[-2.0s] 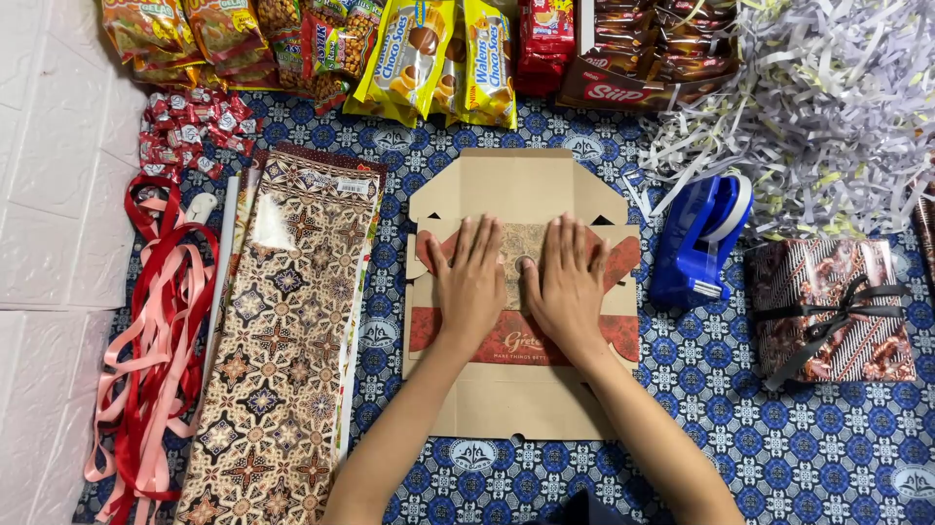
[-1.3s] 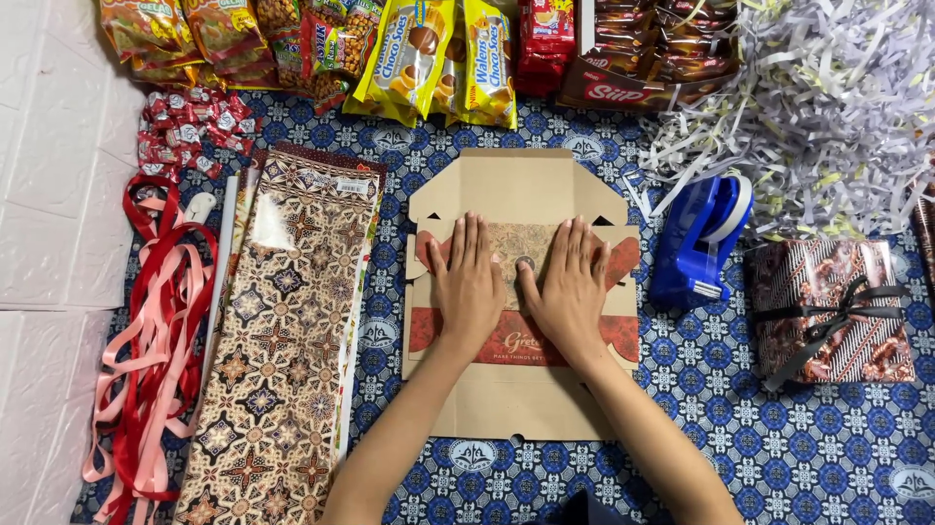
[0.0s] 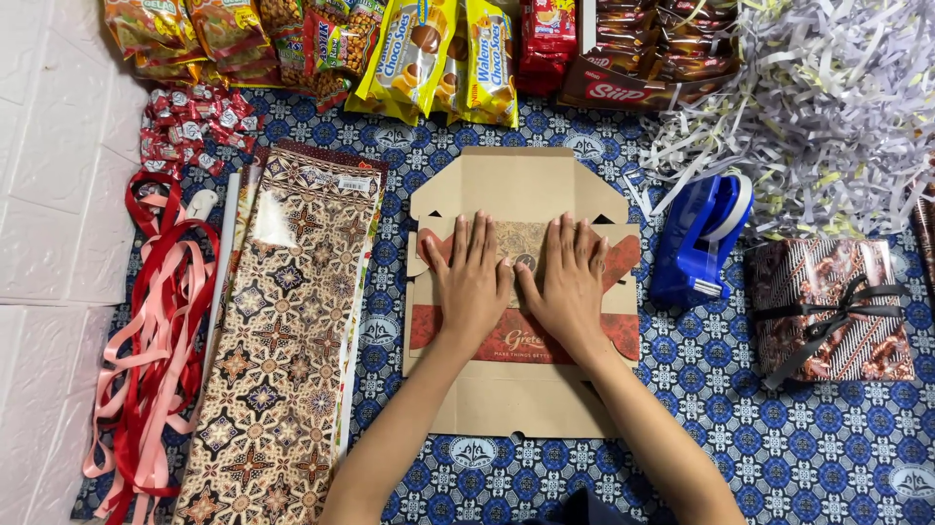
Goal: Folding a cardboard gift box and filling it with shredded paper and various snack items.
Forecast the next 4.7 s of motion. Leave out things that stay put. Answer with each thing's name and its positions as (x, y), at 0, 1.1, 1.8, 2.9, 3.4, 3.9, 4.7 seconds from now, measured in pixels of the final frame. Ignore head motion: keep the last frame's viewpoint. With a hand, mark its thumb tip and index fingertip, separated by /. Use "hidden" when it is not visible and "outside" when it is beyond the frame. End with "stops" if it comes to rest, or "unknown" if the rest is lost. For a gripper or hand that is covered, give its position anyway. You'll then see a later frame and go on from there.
brown cardboard gift box with red print: (523, 289) (524, 287) (523, 291) (525, 269) (524, 279) (549, 289) (517, 222)
left hand: (506, 262)/(492, 221) (507, 265)/(490, 221) (494, 260)/(503, 220) (477, 384)/(493, 373) (434, 367)/(415, 335) (477, 406)/(446, 323) (514, 340)/(493, 273)
right hand: (516, 266)/(553, 222) (516, 266)/(557, 220) (516, 314)/(516, 252) (553, 359)/(544, 354) (578, 409)/(545, 422) (683, 388)/(634, 358) (562, 322)/(564, 274)

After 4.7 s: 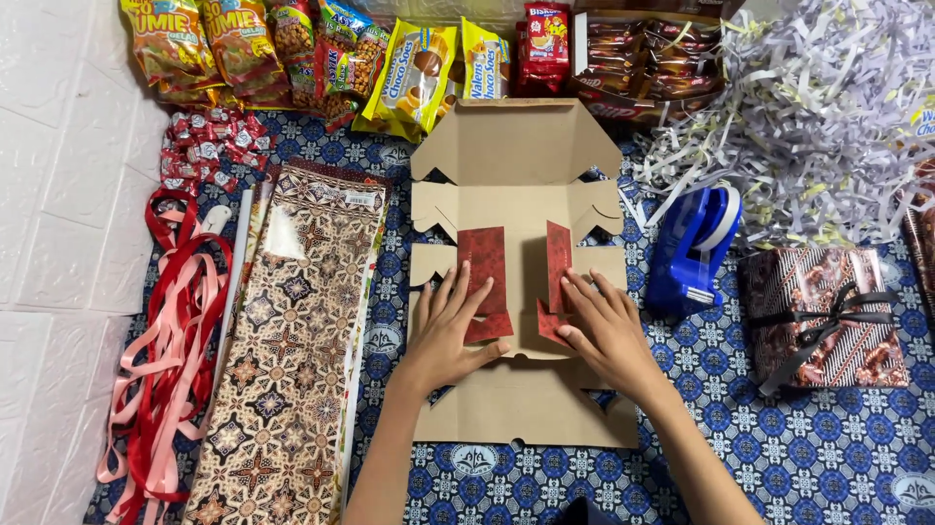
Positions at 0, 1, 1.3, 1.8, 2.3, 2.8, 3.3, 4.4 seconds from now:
left hand: (513, 346)/(493, 282) (539, 328)/(524, 279) (536, 328)/(522, 279) (535, 328)/(524, 279) (535, 327)/(525, 279) (536, 325)/(522, 279) (534, 326)/(531, 283) (531, 322)/(530, 281)
right hand: (560, 328)/(562, 282) (541, 308)/(548, 271) (541, 277)/(550, 245) (544, 283)/(551, 252) (545, 279)/(553, 249) (540, 310)/(551, 276) (540, 269)/(551, 237) (530, 291)/(549, 260)

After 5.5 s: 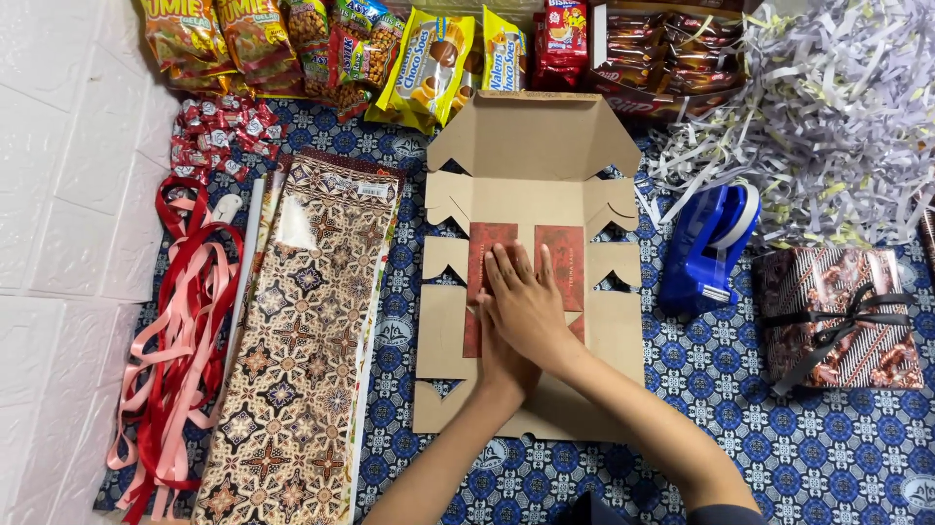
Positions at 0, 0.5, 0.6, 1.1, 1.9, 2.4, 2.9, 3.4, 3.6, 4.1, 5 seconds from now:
brown cardboard gift box with red print: (527, 229) (528, 227) (527, 226) (528, 226) (531, 239) (537, 260) (531, 305) stops
left hand: (548, 339)/(542, 292) (524, 340)/(510, 298) (508, 342)/(495, 301) (465, 332)/(455, 299) (499, 295)/(494, 265) (501, 311)/(494, 280) (442, 270)/(430, 257) (443, 264)/(431, 249) (456, 266)/(452, 245) (520, 283)/(516, 262) (553, 300)/(553, 263)
right hand: (480, 294)/(488, 258) (471, 275)/(480, 243) (471, 267)/(479, 237) (542, 313)/(543, 269) (590, 274)/(591, 255) (592, 299)/(594, 268) (628, 289)/(637, 263) (633, 288)/(646, 263) (627, 296)/(640, 267) (607, 305)/(606, 263) (564, 302)/(570, 265)

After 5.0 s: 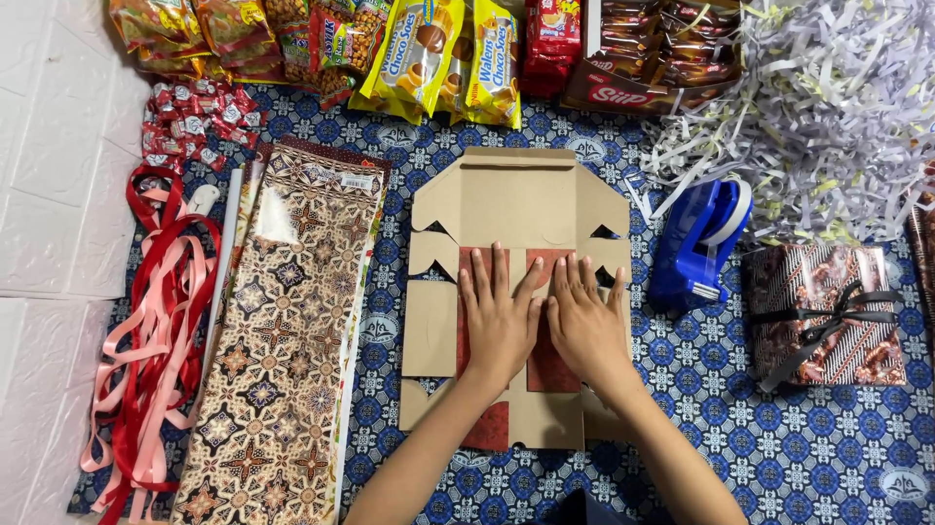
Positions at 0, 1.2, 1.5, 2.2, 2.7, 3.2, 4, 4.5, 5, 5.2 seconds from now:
left hand: (540, 298)/(541, 260) (528, 290)/(516, 249) (519, 278)/(497, 238) (505, 293)/(478, 256) (529, 306)/(527, 279) (440, 229)/(415, 224) (540, 249)/(522, 213) (532, 262)/(530, 221) stops
right hand: (552, 300)/(557, 262) (462, 291)/(468, 261) (446, 281)/(443, 248) (449, 302)/(414, 269) (549, 259)/(527, 241) (615, 248)/(613, 242) (545, 254)/(546, 241) (556, 212)/(561, 184) (551, 238)/(553, 218) (552, 221)/(553, 198)

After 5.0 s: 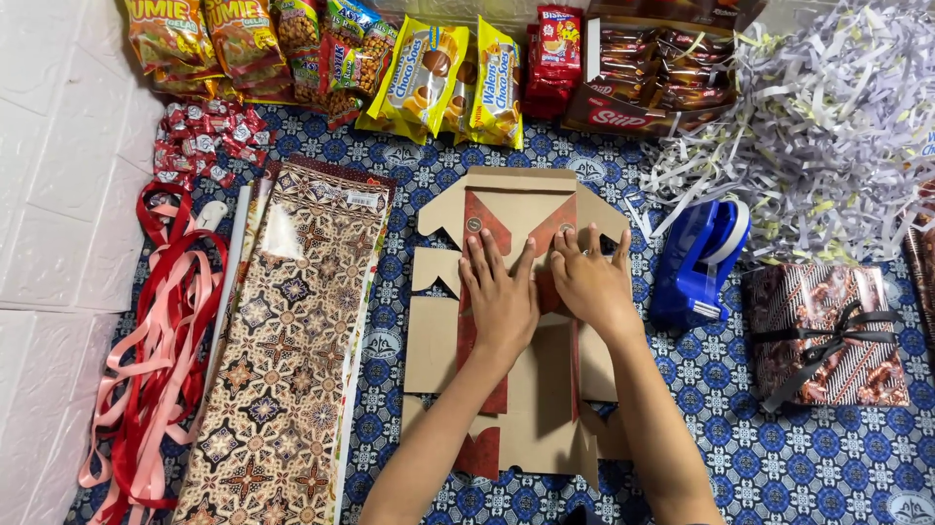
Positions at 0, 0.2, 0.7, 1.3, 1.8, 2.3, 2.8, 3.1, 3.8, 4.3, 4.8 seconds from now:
left hand: (530, 277)/(531, 240) (529, 275)/(529, 238) (532, 274)/(525, 242) (544, 303)/(517, 251) (527, 272)/(509, 230) (527, 271)/(520, 238) (514, 341)/(525, 318) (474, 364)/(506, 342) (437, 361)/(459, 334) (443, 363)/(460, 330) (448, 366)/(458, 323)
right hand: (552, 256)/(555, 236) (553, 239)/(555, 217) (529, 244)/(532, 248) (461, 231)/(463, 207) (459, 222)/(466, 196) (457, 282)/(460, 281) (563, 360)/(539, 338) (618, 367)/(584, 350) (603, 451)/(591, 369) (594, 481)/(596, 373) (580, 464)/(595, 362)

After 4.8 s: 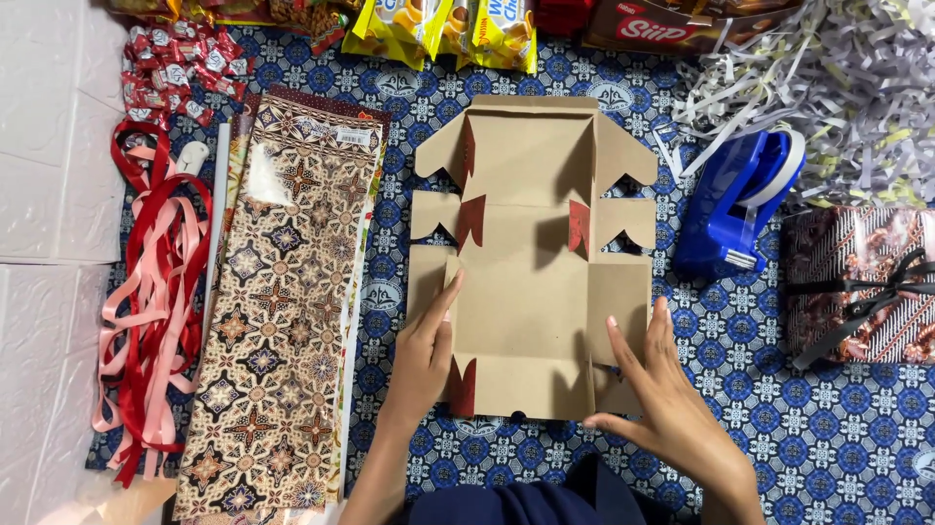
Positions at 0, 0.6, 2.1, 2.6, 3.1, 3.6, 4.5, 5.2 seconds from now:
left hand: (448, 321)/(459, 274) (457, 325)/(453, 269) (454, 312)/(449, 278) (449, 312)/(448, 284) (447, 311)/(455, 314) (451, 309)/(454, 315) (539, 314)/(542, 285) (604, 316)/(595, 298)
right hand: (588, 421)/(609, 317) (538, 352)/(528, 336) (454, 362)/(460, 311) (456, 385)/(467, 339) (457, 373)/(467, 330) (455, 352)/(467, 320) (591, 341)/(627, 316) (617, 340)/(634, 321)

